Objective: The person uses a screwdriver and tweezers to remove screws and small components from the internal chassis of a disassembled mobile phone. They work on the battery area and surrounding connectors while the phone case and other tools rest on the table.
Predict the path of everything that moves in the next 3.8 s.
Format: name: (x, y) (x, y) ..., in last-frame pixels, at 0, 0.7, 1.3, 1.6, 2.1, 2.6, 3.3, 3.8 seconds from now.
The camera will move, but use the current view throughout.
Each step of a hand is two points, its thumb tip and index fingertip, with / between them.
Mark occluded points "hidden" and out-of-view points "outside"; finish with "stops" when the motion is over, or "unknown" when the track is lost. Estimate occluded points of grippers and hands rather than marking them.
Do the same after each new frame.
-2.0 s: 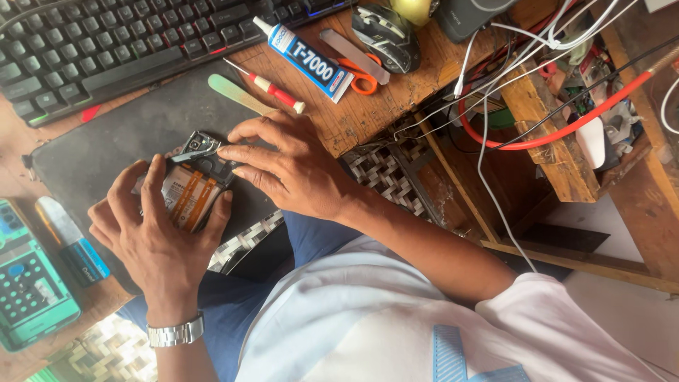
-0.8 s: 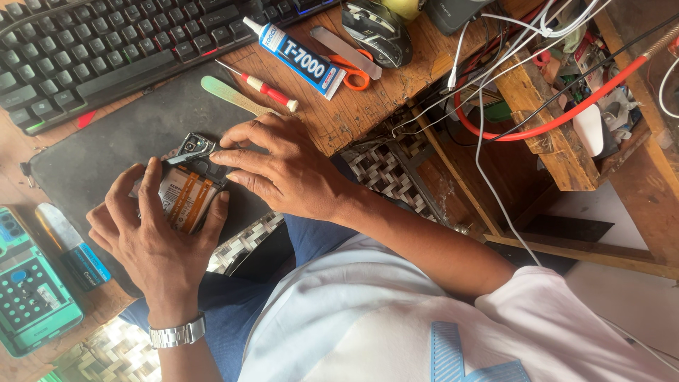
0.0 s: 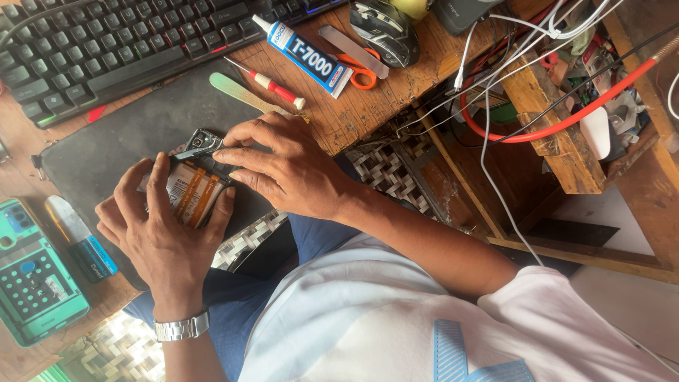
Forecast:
opened phone chassis with battery: (189, 187) (174, 193) (173, 198) (171, 195) (171, 196) (173, 194) (180, 182) (173, 185)
black tweezers: (207, 150) (178, 158) (176, 159) (163, 150) (197, 129) (199, 130) (206, 126) (206, 126)
red and white screwdriver: (272, 86) (272, 86) (272, 86) (272, 86) (272, 86) (272, 86) (268, 81) (277, 59)
left hand: (232, 195)/(167, 164) (217, 198)/(144, 162) (217, 198)/(143, 162) (218, 200)/(140, 159) (216, 200)/(137, 158) (220, 200)/(149, 160) (212, 202)/(151, 153) (215, 234)/(114, 190)
right hand: (234, 181)/(217, 158) (225, 154)/(208, 135) (194, 166)/(173, 144) (204, 144)/(195, 132) (242, 138)/(234, 123) (242, 139)/(234, 125) (261, 101)/(264, 82) (264, 82)/(274, 69)

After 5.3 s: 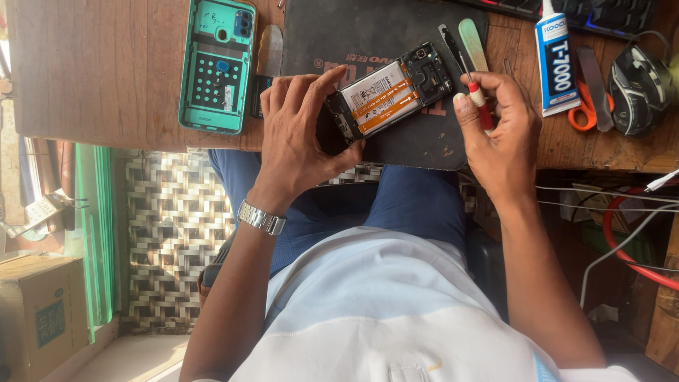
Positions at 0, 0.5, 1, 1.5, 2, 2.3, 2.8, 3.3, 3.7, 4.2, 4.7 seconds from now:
opened phone chassis with battery: (387, 93) (387, 95) (386, 100) (384, 101) (384, 102) (384, 101) (384, 99) (384, 84) (388, 89) (394, 84) (401, 78)
red and white screwdriver: (478, 100) (516, 89) (526, 77) (517, 75) (515, 77) (516, 77) (514, 73) (418, 91) (476, 101) (448, 86) (478, 83)
left hand: (356, 146)/(340, 69) (359, 149)/(348, 82) (366, 150)/(347, 89) (359, 152)/(344, 92) (359, 150)/(344, 91) (359, 151)/(343, 90) (363, 151)/(344, 90) (381, 153)/(343, 83) (385, 176)/(353, 84) (384, 158)/(382, 75) (414, 146)/(393, 82)
right hand: (457, 97)/(467, 82) (505, 104)/(515, 76) (514, 68)/(525, 53) (505, 68)/(514, 54) (498, 92)/(508, 75) (505, 97)/(516, 79) (506, 85)/(513, 72) (429, 103)/(433, 80) (496, 85)/(502, 89) (430, 71)/(456, 59) (506, 48)/(480, 62)

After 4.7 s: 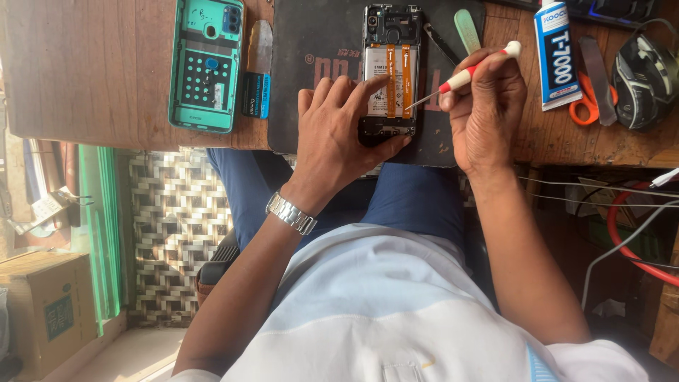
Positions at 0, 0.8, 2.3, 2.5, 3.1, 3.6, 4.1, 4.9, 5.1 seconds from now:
opened phone chassis with battery: (390, 72) (396, 66) (359, 66) stops
red and white screwdriver: (467, 76) (475, 74) (448, 90) (445, 88) (445, 86) (446, 86) (443, 86) (449, 92) (448, 92)
left hand: (405, 142)/(383, 76) (399, 147)/outside (396, 119)/(362, 21) stops
right hand: (494, 40)/(469, 55) (453, 49)/(474, 40) (430, 95)/(461, 72) (427, 95)/(459, 71) (424, 94)/(456, 68) (427, 94)/(457, 68) (423, 95)/(454, 69) (428, 93)/(454, 83) (424, 94)/(443, 90)

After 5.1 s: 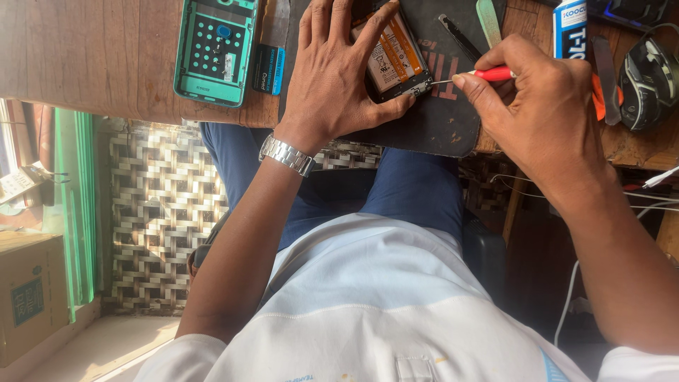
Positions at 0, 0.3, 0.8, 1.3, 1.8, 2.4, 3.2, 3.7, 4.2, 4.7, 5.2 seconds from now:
opened phone chassis with battery: (385, 45) (383, 47) (387, 46) (378, 58) (370, 56) (368, 57) (372, 40) (368, 40) (365, 40) (363, 47) (366, 46)
red and white screwdriver: (486, 75) (479, 65) (471, 62) (454, 69) (422, 82) hidden hidden (419, 79) (436, 79) (422, 89) (422, 85)
left hand: (418, 103)/outside (415, 102)/outside (414, 107)/(428, 54) (397, 115)/(412, 60) (395, 113)/(401, 55) (402, 103)/(401, 57) (403, 104)/(405, 59) (398, 105)/(402, 63) (394, 100)/(396, 63) (403, 93)/(396, 51) (401, 85)/(403, 46)
right hand: (460, 76)/(480, 72) (453, 72)/(484, 57) (449, 77)/(483, 61) (431, 85)/(461, 67) (414, 88)/(440, 74) (414, 93)/(460, 86) (426, 84)/(466, 86) (423, 92)/(459, 80) (419, 97)/(449, 73) (426, 87)/(459, 80) (432, 88)/(460, 82)

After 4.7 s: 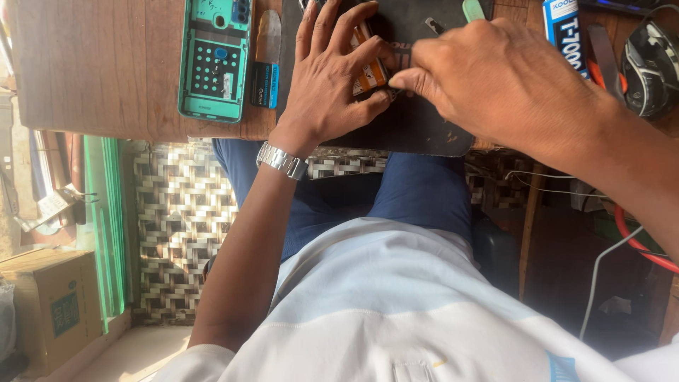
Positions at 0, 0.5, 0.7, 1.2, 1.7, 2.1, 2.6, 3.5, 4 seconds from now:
red and white screwdriver: (407, 89) (408, 85) (405, 87) (401, 92) (393, 91) (395, 91) (401, 90) (399, 89) (395, 93)
left hand: (392, 95)/(383, 54) (389, 87)/(389, 49) (367, 71)/(381, 28) (336, 48)/outside (344, 55)/(347, 6) (351, 59)/(354, 25) (356, 60)/(357, 29) stops
right hand: (411, 87)/(444, 77) (417, 87)/(446, 79) (402, 96)/(405, 80) (411, 86)/(431, 81) (388, 97)/(399, 80) (392, 98)/(395, 84) (404, 88)/(433, 87) (391, 101)/(393, 84) (396, 91)/(404, 77)

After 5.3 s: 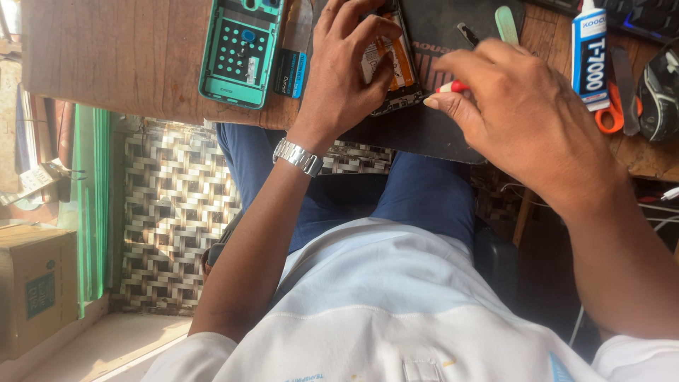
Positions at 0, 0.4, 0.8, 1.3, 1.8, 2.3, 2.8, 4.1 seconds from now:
opened phone chassis with battery: (385, 51) (384, 45) (387, 44) (385, 44) (386, 45) (383, 41) stops
right hand: (435, 102)/(445, 75) (430, 95)/(454, 72) (440, 93)/(459, 89) (444, 87)/(458, 83) (439, 95)/(442, 85) (445, 88)/(457, 89) (447, 86)/(459, 90) (451, 82)/(467, 84)

